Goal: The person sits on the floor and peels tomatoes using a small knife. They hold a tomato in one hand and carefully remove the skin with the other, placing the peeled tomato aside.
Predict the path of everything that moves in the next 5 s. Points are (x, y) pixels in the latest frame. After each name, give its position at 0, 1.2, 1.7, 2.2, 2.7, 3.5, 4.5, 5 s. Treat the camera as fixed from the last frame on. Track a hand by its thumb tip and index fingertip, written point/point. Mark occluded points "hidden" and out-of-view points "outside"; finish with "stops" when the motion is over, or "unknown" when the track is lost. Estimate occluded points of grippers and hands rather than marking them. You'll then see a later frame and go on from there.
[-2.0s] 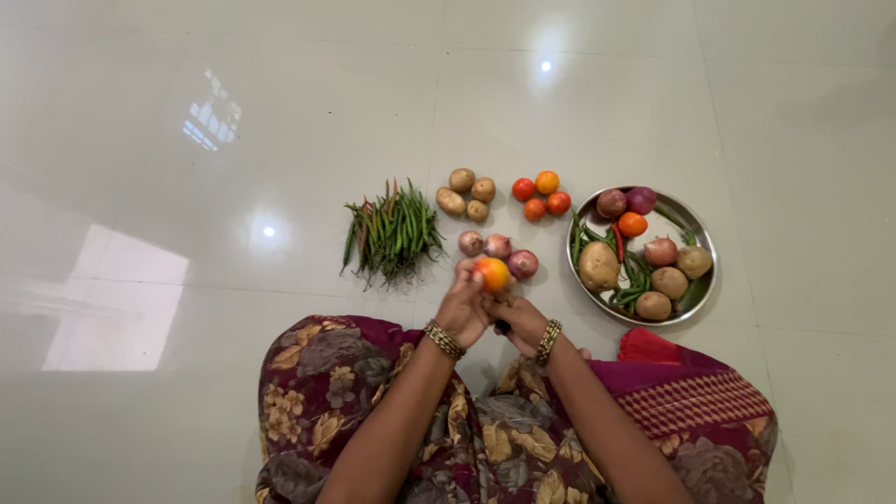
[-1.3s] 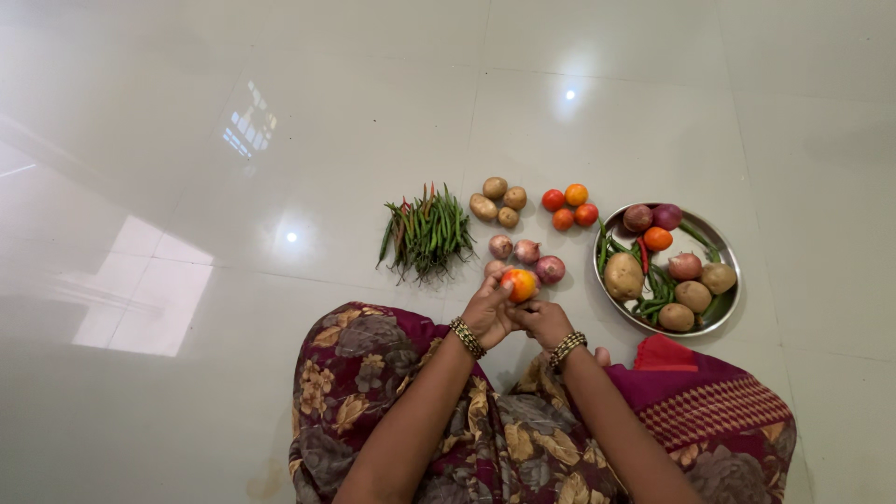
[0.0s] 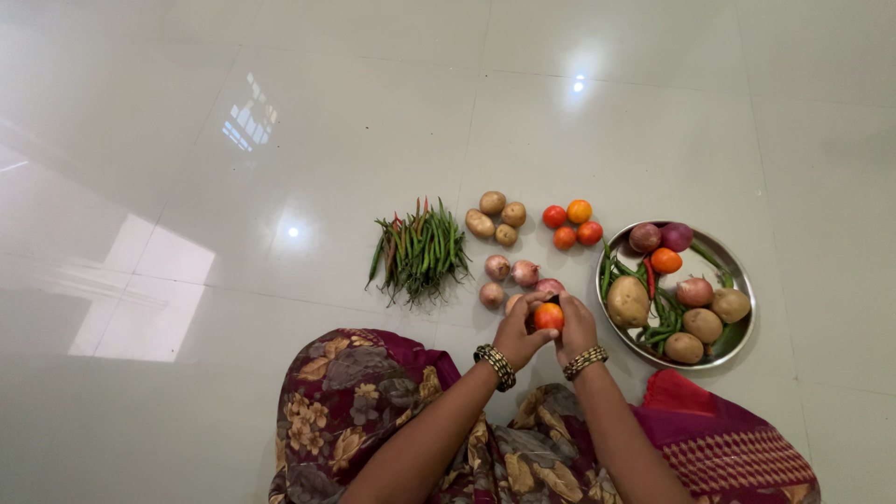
orange-red tomato: (547, 318) (519, 296) (540, 310) (527, 300) (527, 306) (529, 302) (539, 314) (534, 305)
small black cloth: (554, 301) (522, 302) (547, 290) (538, 292) (537, 296) (543, 295) (554, 310) (551, 311)
left hand: (558, 334)/(545, 294) (531, 314)/(519, 285) (546, 328)/(535, 285) (537, 317)/(531, 281) (540, 322)/(529, 291) (533, 308)/(523, 289) (540, 316)/(529, 300) (531, 302)/(522, 295)
right hand: (567, 294)/(553, 293) (531, 314)/(527, 299) (558, 292)/(546, 289) (543, 300)/(542, 289) (543, 303)/(540, 293) (552, 295)/(547, 286) (559, 299)/(548, 293) (560, 302)/(551, 299)

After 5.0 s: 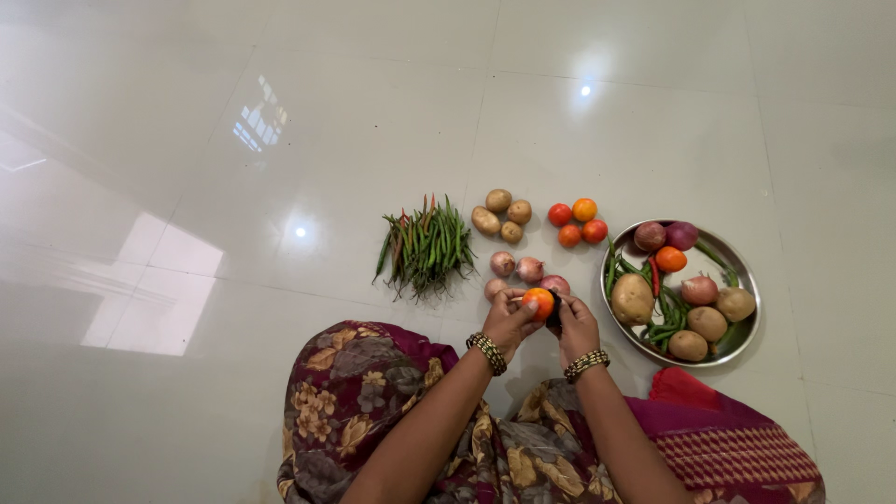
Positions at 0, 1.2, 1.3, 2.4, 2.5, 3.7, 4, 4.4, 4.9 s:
small black cloth: (554, 309) (549, 296) (553, 294) (555, 296) (554, 295) (551, 292) (557, 297) (551, 294) (538, 291)
left hand: (535, 300)/(525, 294) (542, 319)/(537, 296) (542, 313)/(539, 291) (542, 308)/(537, 289) (537, 303)/(534, 284) (537, 298)/(532, 279) (545, 307)/(542, 285) (537, 302)/(527, 287) (531, 299)/(528, 280)
right hand: (564, 301)/(554, 298) (557, 292)/(549, 290) (565, 290)/(553, 287) (563, 289)/(551, 284) (561, 289)/(549, 283) (559, 293)/(555, 286) (562, 294)/(554, 286) (561, 292)/(556, 285) (543, 298)/(541, 291)

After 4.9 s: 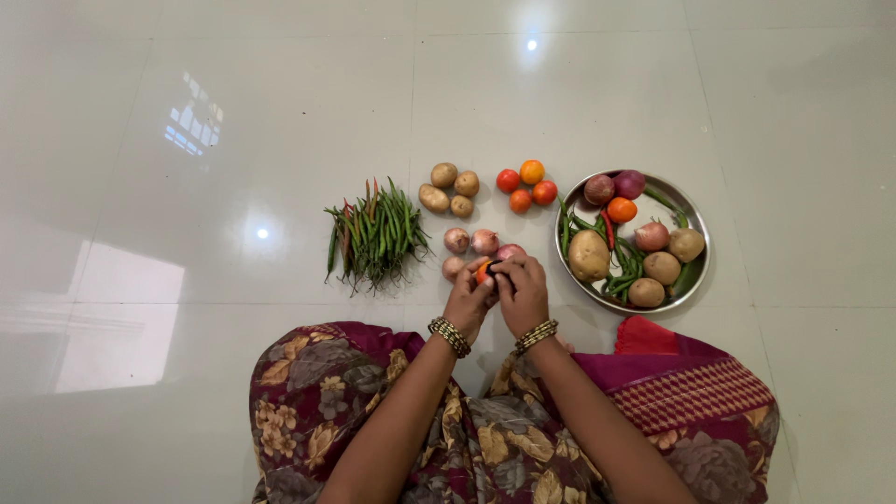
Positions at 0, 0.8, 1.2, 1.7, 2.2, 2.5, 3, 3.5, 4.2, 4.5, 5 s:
orange-red tomato: (484, 273) (489, 273) (495, 283) (497, 275) (487, 271) (501, 280) (506, 281) (488, 267) (511, 286) (505, 280) (486, 267)
small black cloth: (494, 270) (498, 289) (506, 280) (517, 273) (499, 278) (511, 269) (514, 268) (488, 277) (517, 271) (512, 266) (494, 268)
left hand: (491, 278)/(486, 260) (488, 275)/(483, 259) (505, 294)/(500, 264) (498, 281)/(488, 262) (494, 284)/(484, 254) (508, 298)/(497, 260) (509, 296)/(501, 263) (487, 286)/(481, 252) (513, 302)/(504, 267) (509, 296)/(499, 263) (492, 283)/(483, 252)
right hand: (500, 277)/(497, 269) (498, 288)/(501, 281) (511, 275)/(507, 268) (525, 265)/(517, 264) (504, 279)/(502, 267) (520, 267)/(512, 259) (526, 263)/(518, 259) (491, 288)/(486, 279) (525, 259)/(510, 263) (521, 260)/(514, 259) (496, 277)/(494, 265)

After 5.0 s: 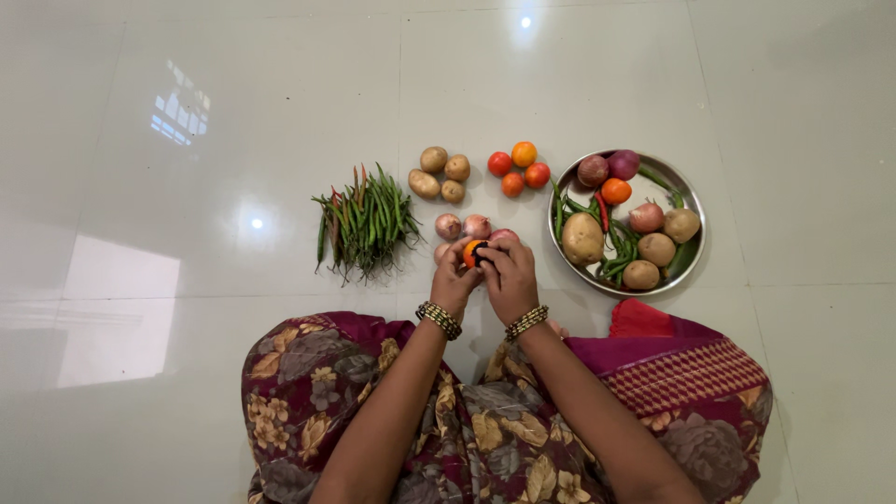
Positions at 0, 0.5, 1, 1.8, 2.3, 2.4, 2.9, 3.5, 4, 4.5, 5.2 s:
orange-red tomato: (475, 253) (492, 264) (472, 259) (490, 271) (472, 256) (471, 253) (481, 269) (470, 260) stops
small black cloth: (482, 253) (503, 250) (486, 258) (497, 254) (492, 260) (487, 262) (492, 259) (487, 266) (482, 263) (484, 264) (495, 270)
left hand: (480, 269)/(472, 238) (495, 277)/(484, 249) (473, 260)/(468, 254) (482, 266)/(475, 259) (468, 255)/(464, 247) (466, 254)/(461, 247) (481, 266)/(473, 256) (472, 258)/(459, 251) (472, 258)/(465, 254) (472, 262)/(468, 257) (468, 265)/(463, 253)
right hand: (483, 263)/(481, 250) (511, 243)/(499, 245) (487, 261)/(487, 250) (509, 246)/(495, 248) (490, 259)/(493, 250) (483, 266)/(487, 256) (498, 253)/(492, 248) (486, 275)/(489, 262) (480, 274)/(481, 264) (480, 273)/(481, 265) (496, 263)/(493, 258)

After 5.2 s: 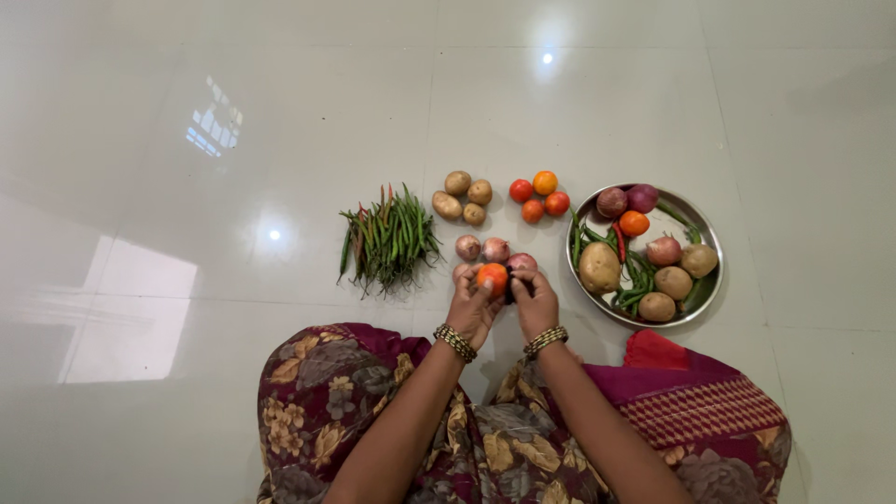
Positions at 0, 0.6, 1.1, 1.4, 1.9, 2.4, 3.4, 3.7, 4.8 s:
orange-red tomato: (491, 279) (514, 291) (484, 270) (493, 281) (501, 280) (499, 275) (489, 268) (509, 281) (505, 286)
small black cloth: (514, 286) (520, 273) (491, 287) (505, 279) (513, 276) (504, 280) (506, 289) (529, 279) (524, 280)
left hand: (487, 280)/(482, 268) (515, 290)/(512, 263) (478, 270)/(475, 261) (498, 280)/(498, 263) (501, 282)/(496, 267) (497, 277)/(503, 264) (482, 269)/(482, 255) (501, 280)/(506, 262) (502, 281)/(504, 267)
right hand: (515, 279)/(512, 274) (527, 274)/(524, 267) (497, 293)/(492, 279) (514, 282)/(509, 270) (521, 277)/(518, 268) (512, 289)/(504, 277) (507, 287)/(507, 279) (528, 272)/(523, 264) (521, 274)/(518, 267)

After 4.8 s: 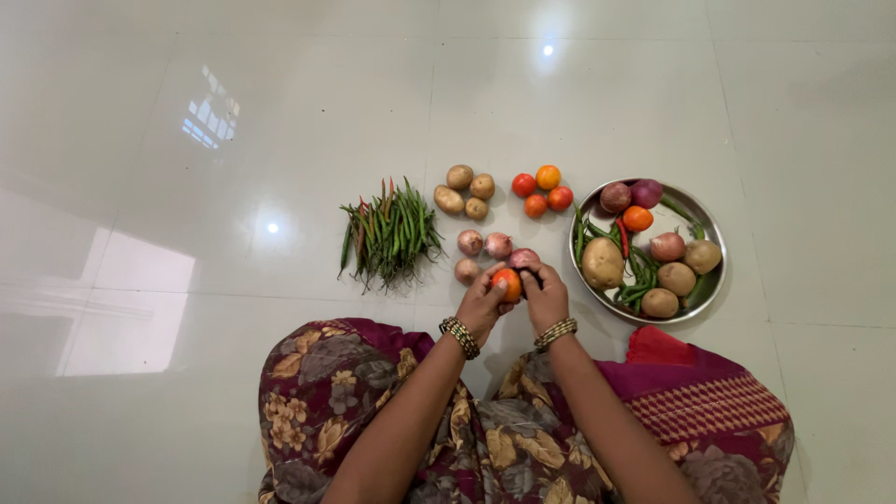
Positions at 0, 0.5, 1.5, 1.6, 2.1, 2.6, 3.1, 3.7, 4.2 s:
small black cloth: (526, 279) (528, 283) (532, 281) (529, 288) (502, 282) (528, 270) (508, 281) (517, 276) (516, 297)
left hand: (504, 279)/(506, 265) (507, 283)/(504, 263) (513, 286)/(514, 265) (508, 283)/(505, 263) (495, 275)/(492, 258) (509, 286)/(503, 269) (496, 278)/(492, 262) (513, 302)/(501, 282) (502, 294)/(497, 281)
right hand: (523, 272)/(520, 265) (531, 268)/(522, 267) (535, 269)/(527, 268) (533, 268)/(525, 271) (506, 287)/(502, 274) (534, 267)/(524, 263) (507, 286)/(507, 276) (530, 274)/(520, 268) (520, 293)/(510, 289)

